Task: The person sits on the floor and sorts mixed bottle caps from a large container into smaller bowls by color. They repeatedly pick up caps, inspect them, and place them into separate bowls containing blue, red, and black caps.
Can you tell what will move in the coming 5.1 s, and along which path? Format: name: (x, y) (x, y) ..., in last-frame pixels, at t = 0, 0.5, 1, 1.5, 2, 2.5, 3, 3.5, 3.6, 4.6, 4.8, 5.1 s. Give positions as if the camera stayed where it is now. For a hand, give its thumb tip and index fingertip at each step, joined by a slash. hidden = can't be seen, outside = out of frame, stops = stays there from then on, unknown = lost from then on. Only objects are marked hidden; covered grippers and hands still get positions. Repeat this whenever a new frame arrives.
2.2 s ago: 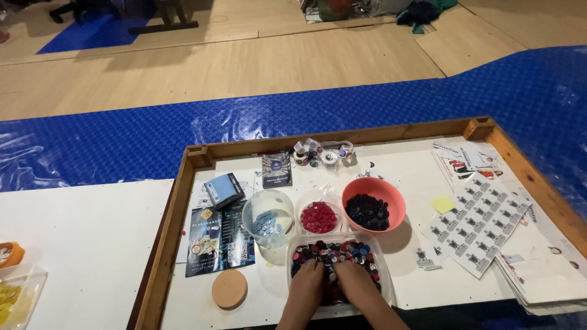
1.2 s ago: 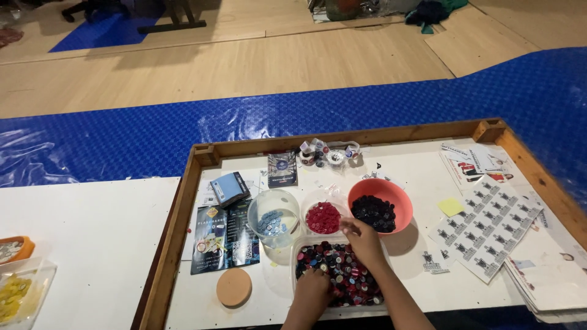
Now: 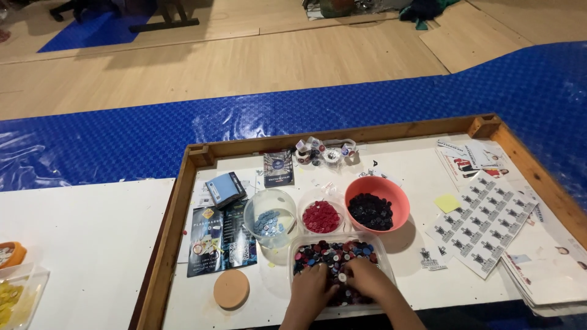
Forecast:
small red cap: hidden hidden (343, 262) (324, 256) (332, 223) hidden hidden hidden hidden hidden hidden hidden
left hand: (336, 287)/(324, 276) (339, 283)/(333, 279) (332, 272)/(331, 275) (324, 265)/(321, 263) (323, 274)/(324, 276) (328, 278)/(326, 277) (325, 269)/(329, 268) (275, 233)/(274, 229) (269, 237)/(266, 227) (318, 277)/(321, 272) (325, 274)/(321, 267) (327, 260)/(326, 261)
right hand: (349, 280)/(349, 281) (343, 275)/(347, 274) (343, 263)/(342, 264) (325, 256)/(321, 253) (338, 226)/(331, 215) (343, 274)/(347, 272) (346, 270)/(350, 272) (343, 266)/(342, 271) (341, 258)/(337, 258) (352, 266)/(350, 271) (342, 261)/(345, 264) (338, 257)/(330, 254)

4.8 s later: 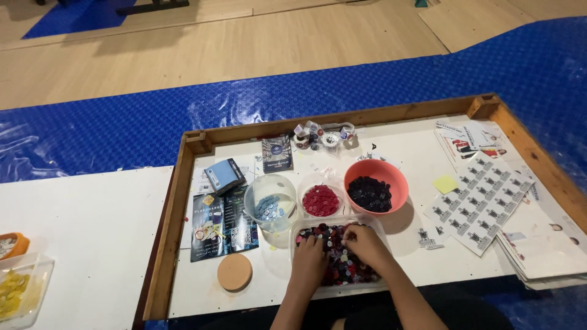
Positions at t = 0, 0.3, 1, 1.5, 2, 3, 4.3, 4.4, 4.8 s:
left hand: (326, 254)/(322, 248) (328, 241)/(327, 241) (324, 260)/(325, 255) (318, 258)/(323, 251) (329, 253)/(334, 245) (324, 236)/(320, 240) (330, 259)/(331, 248) (326, 259)/(329, 253) (327, 257)/(327, 242)
right hand: (343, 242)/(346, 244) (339, 238)/(331, 235) (346, 245)/(337, 241) (345, 254)/(351, 255) (354, 246)/(351, 245) (356, 255)/(351, 259) (342, 253)/(344, 253) (345, 261)/(347, 265) (351, 246)/(354, 236)

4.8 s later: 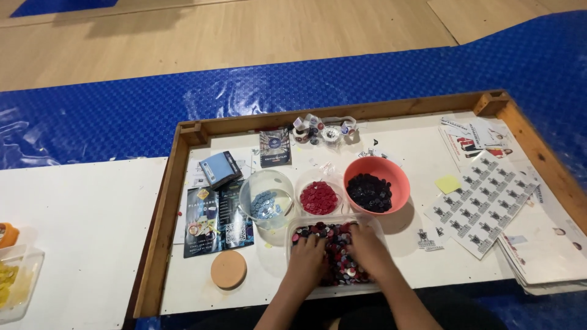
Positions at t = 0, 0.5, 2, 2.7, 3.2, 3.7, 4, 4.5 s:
small light blue cap: hidden hidden hidden (325, 240) (274, 212) hidden hidden hidden
left hand: (324, 258)/(324, 243) (333, 279)/(335, 247) (323, 248)/(325, 233) (324, 244)/(323, 245) (276, 217)/(275, 209) (290, 219)/(296, 227) (277, 225)/(289, 218) (332, 281)/(317, 238)
right hand: (348, 247)/(352, 236) (360, 260)/(349, 256) (332, 236)/(327, 233) (329, 237)/(327, 242) (333, 240)/(326, 238) (334, 236)/(332, 225) (335, 268)/(324, 259) (357, 247)/(360, 229)

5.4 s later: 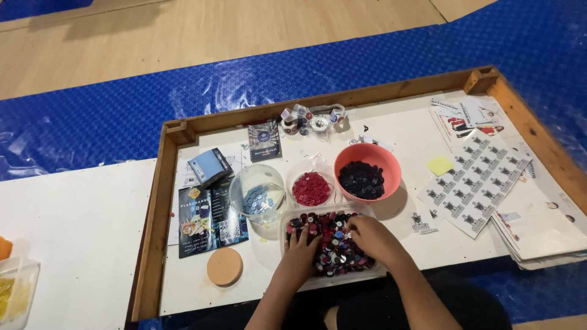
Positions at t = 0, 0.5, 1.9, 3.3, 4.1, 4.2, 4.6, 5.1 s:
small light blue cap: hidden hidden hidden hidden (327, 234) (327, 235) (256, 202) hidden
left hand: (318, 268)/(321, 234) (311, 260)/(314, 251) (326, 248)/(315, 238) (310, 238)/(309, 237) (326, 238)/(324, 235) (323, 240)/(323, 240) (256, 209)/(254, 198) (316, 247)/(314, 240)
right hand: (354, 231)/(346, 233) (347, 223)/(342, 227) (331, 224)/(326, 226) (339, 234)/(338, 236) (330, 233)/(331, 239) (330, 235)/(330, 239) (321, 252)/(317, 235) (357, 242)/(346, 243)

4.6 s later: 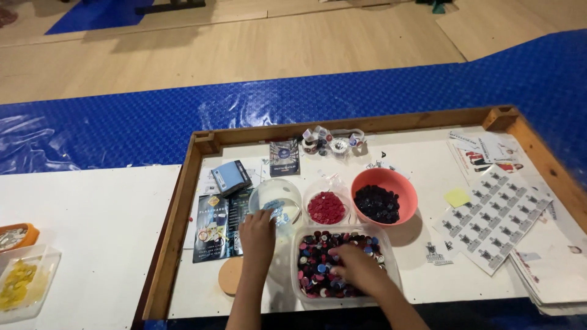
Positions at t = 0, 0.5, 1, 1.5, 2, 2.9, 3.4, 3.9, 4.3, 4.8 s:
small red cap: hidden hidden hidden hidden hidden (335, 246) (324, 215) hidden hidden hidden
left hand: (273, 220)/(272, 209) (328, 265)/(327, 257) (329, 285)/(338, 275) (336, 277)/(329, 277) (338, 275)/(332, 276) (331, 249)/(331, 251) (320, 227)/(328, 214) (321, 251)/(325, 245) (313, 251)/(319, 246) (317, 255)/(318, 246)
right hand: (333, 270)/(329, 253) (370, 264)/(358, 263) (367, 262)/(360, 256) (371, 262)/(361, 262) (351, 265)/(350, 263) (337, 245)/(336, 249) (336, 260)/(332, 254) (335, 252)/(339, 250) (344, 251)/(341, 253) (344, 241)/(341, 247)

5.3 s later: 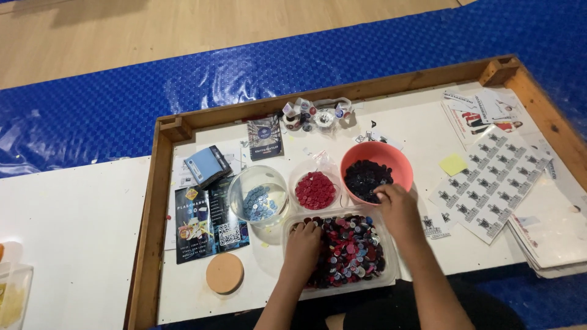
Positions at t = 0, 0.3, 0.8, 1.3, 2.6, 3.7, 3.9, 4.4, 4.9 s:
left hand: (318, 243)/(317, 236) (315, 238)/(317, 236) (326, 228)/(327, 221) (309, 244)/(316, 233) (307, 263)/(314, 232) (314, 274)/(316, 251) (309, 269)/(315, 247) (314, 268)/(316, 249) (316, 270)/(316, 249)
right hand: (380, 197)/(375, 191) (378, 204)/(373, 196) (332, 231)/(331, 228) (359, 209)/(355, 201) (341, 268)/(322, 254) (343, 249)/(331, 228) (347, 256)/(327, 243) (343, 238)/(337, 233) (347, 234)/(346, 234)

